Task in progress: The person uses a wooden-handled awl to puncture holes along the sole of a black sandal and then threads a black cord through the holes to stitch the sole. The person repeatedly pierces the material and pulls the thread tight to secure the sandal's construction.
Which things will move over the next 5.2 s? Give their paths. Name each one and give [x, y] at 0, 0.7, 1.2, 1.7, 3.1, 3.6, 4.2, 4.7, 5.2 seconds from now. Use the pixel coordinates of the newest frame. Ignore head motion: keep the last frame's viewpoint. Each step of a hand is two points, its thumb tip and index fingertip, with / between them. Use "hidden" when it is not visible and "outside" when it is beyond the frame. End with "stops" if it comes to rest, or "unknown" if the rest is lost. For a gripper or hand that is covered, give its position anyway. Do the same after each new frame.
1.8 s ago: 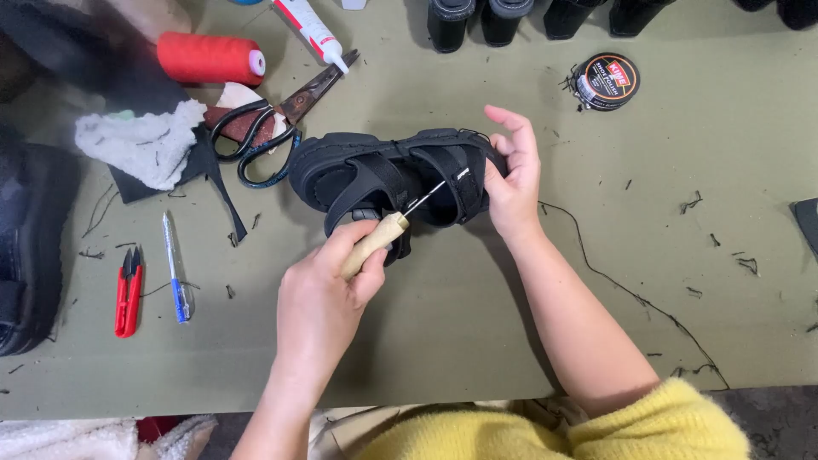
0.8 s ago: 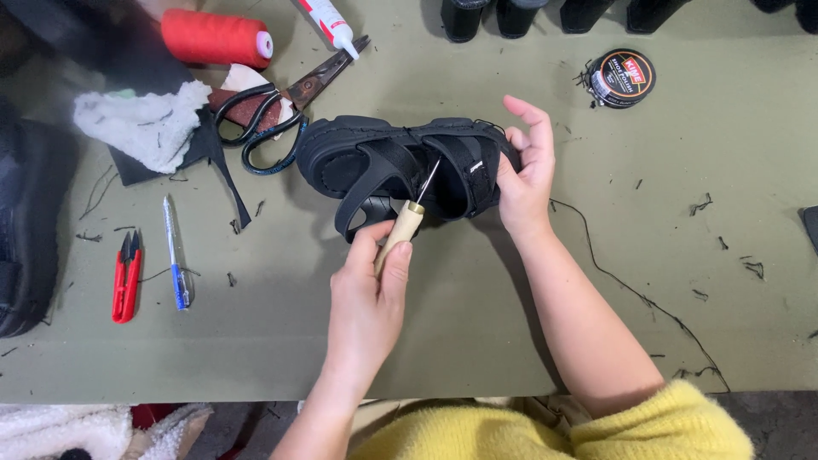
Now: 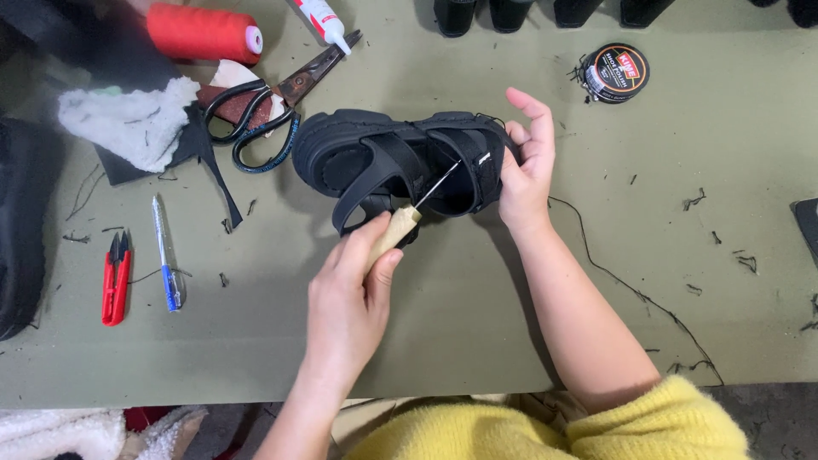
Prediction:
black strappy sandal: [403, 160] [403, 157] [404, 160] [401, 163] [418, 195] stops
long black cord: [616, 279] [616, 279] [616, 279] [616, 279] [616, 279] [574, 212] [444, 164] [449, 165] [507, 206]
left hand: [398, 248]/[390, 213] [410, 261]/[398, 226] [411, 263]/[392, 232] [391, 263]/[382, 231] [407, 234]/[391, 212] [403, 241]/[385, 213] [393, 250]/[380, 220] stops
right hand: [494, 134]/[512, 96] [500, 132]/[518, 98] [496, 140]/[514, 98] [490, 142]/[509, 99] [499, 162]/[488, 140] [438, 164]/[442, 162] [438, 164]/[439, 166] [446, 157]/[444, 164] [445, 160]/[443, 165]

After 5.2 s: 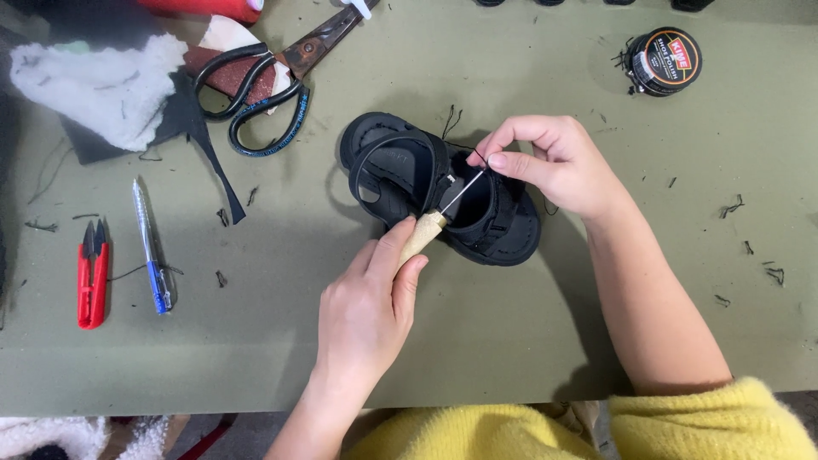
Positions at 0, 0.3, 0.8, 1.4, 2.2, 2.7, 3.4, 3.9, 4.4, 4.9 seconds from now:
black strappy sandal: [440, 188] [440, 188] [440, 188] [440, 188] [440, 188] [449, 196] [441, 219] [434, 221] stops
wooden-handled awl: [428, 227] [424, 227] [428, 225] [435, 229] [457, 142] [471, 88] [453, 127] [446, 130] stops
long black cord: [550, 212] [548, 213] [476, 164] [624, 208] [656, 220] [691, 309] [691, 309] [687, 334] [718, 117] [703, 200]
left hand: [417, 259]/[408, 222] [412, 259]/[407, 223] [417, 260]/[410, 233] [424, 260]/[416, 226] outside [458, 122]/[429, 116] [440, 158]/[423, 148] [434, 158]/[407, 154] [417, 150]/[391, 162] [426, 159]/[401, 160]
right hand: [488, 159]/[483, 164] [487, 155]/[483, 159] [486, 164]/[487, 164] [488, 154]/[487, 159] [500, 158]/[488, 164] [547, 194]/[534, 149] [528, 237]/[524, 225] [561, 178]/[549, 212] outside [517, 182]/[482, 196]

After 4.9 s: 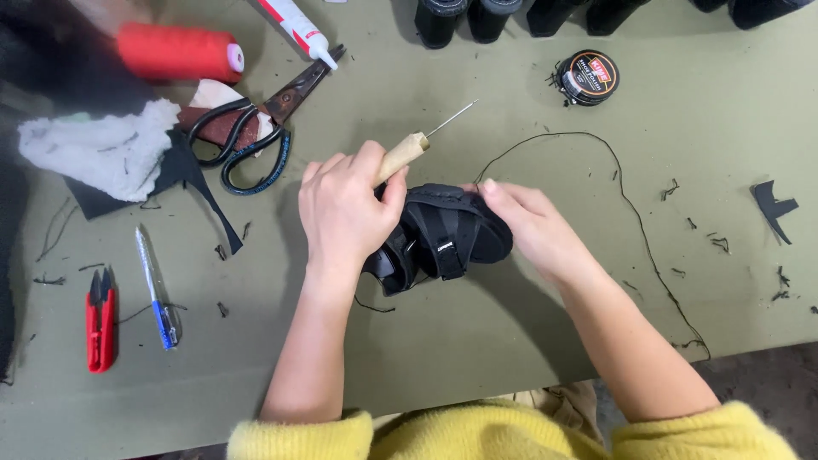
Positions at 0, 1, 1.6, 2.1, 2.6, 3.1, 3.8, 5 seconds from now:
black strappy sandal: [415, 230] [419, 226] [420, 225] [421, 226] [404, 237] [407, 233] [400, 239] [395, 310]
wooden-handled awl: [409, 148] [408, 147] [411, 149] [410, 148] [268, 198] [302, 219] stops
long black cord: [619, 172] [614, 189] [567, 169] [578, 127] [609, 207] stops
left hand: [399, 173]/[377, 177] [391, 164]/[368, 177] [395, 166]/[373, 180] [399, 168]/[377, 180] [288, 213]/[267, 209] [420, 286]/[425, 252] [430, 280]/[426, 278] [441, 359]/[402, 366]
right hand: [474, 180]/[449, 197] [551, 102]/[530, 114] [596, 124]/[570, 127] [601, 126]/[566, 110] [469, 259]/[459, 201] [472, 241]/[465, 195] [475, 243]/[464, 197] [474, 263]/[441, 244]

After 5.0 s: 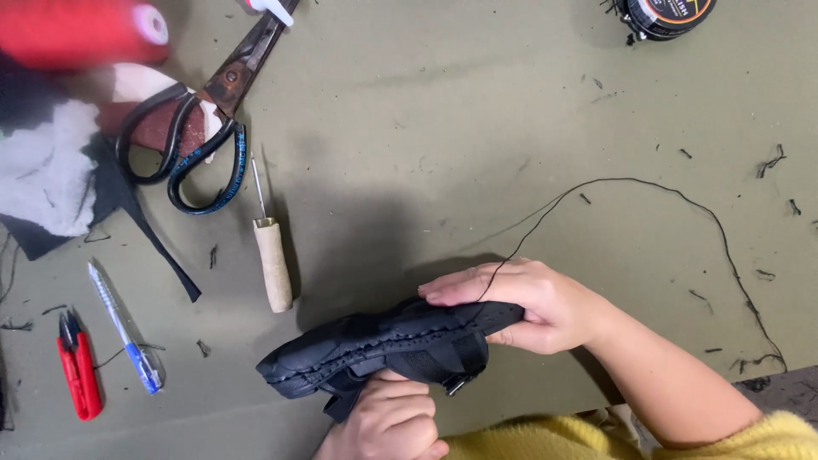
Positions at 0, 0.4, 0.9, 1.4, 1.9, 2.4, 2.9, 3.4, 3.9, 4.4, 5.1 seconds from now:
black strappy sandal: [390, 349] [384, 344] [385, 339] [385, 341] [412, 352] [420, 344] [423, 346] [422, 348] [424, 345] [424, 341] [538, 333]
wooden-handled awl: [270, 243] [270, 243] [270, 243] [270, 243] [270, 243] [262, 226] [415, 395] [457, 364] [466, 353] [466, 336] [328, 280]
left hand: [444, 421]/[395, 441] [441, 418]/[391, 440] [410, 411]/[387, 435] [449, 452]/[442, 456] [249, 331]/[233, 298] [302, 242]/[263, 214] outside/[430, 394] [456, 437]/[461, 368] [423, 432]/[469, 373] [426, 408]/[471, 355] [497, 433]/[459, 389]
right hand: [481, 335]/[437, 299] [474, 327]/[431, 295] [472, 320]/[435, 261] [477, 329]/[436, 285] [504, 348]/[461, 311] [508, 336]/[473, 298] [524, 340]/[458, 295] [519, 342]/[460, 304] [524, 340]/[460, 306] [518, 339]/[459, 292] [513, 344]/[486, 340]

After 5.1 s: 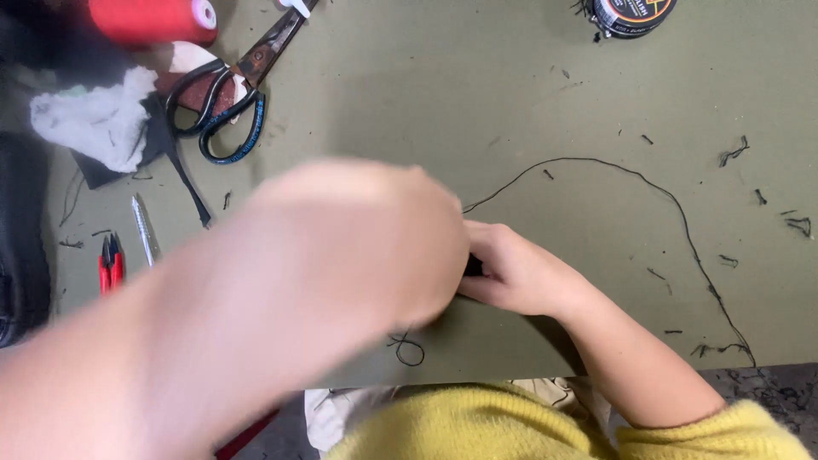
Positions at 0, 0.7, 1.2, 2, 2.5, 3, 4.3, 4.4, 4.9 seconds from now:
black strappy sandal: [473, 266] [379, 273] [368, 265] [381, 283] [391, 275] [394, 279] stops
wooden-handled awl: [301, 204] [188, 139] [207, 213] [349, 276] [370, 263] [377, 258] [377, 266] [377, 263] [383, 261]
left hand: [396, 299]/[385, 284] [194, 154]/[213, 103] [235, 215]/[229, 199] [338, 288]/[318, 292] [358, 268]/[318, 286] [359, 255]/[319, 283] [359, 266]/[306, 299] [361, 261]/[312, 295] [366, 258]/[317, 287]
right hand: [451, 274]/[427, 268] [472, 269]/[408, 227] [437, 262]/[408, 223] [452, 263]/[404, 236] [461, 259]/[410, 235] [471, 265]/[413, 242] [472, 267]/[414, 239] stops

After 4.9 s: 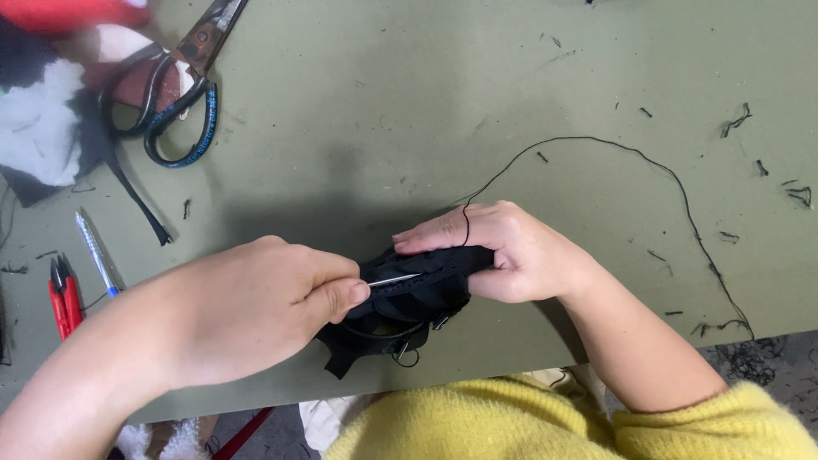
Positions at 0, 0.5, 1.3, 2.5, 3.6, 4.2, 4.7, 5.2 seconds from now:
black strappy sandal: [394, 294] [392, 298] [380, 293] [373, 297] [381, 296] [376, 278] [358, 201] [343, 197]
wooden-handled awl: [374, 284] [383, 282] [342, 313] [255, 341] [256, 340] [254, 328] [243, 150] [216, 196]
long black cord: [645, 156] [645, 156] [645, 156] [633, 168] [649, 162] [686, 141] [720, 183] [720, 183]
left hand: [354, 280]/[300, 323] [371, 277]/[319, 320] [322, 344]/[321, 317] [309, 342]/[276, 299] [310, 339]/[277, 299] [300, 321]/[266, 289] [262, 165]/[223, 196] [261, 161]/[244, 191]
right hand: [479, 272]/[405, 248] [483, 276]/[408, 251] [472, 265]/[405, 241] [618, 215]/[576, 208] [632, 174]/[599, 145] [714, 144]/[712, 104] [798, 188]/outside [637, 115]/[622, 100]

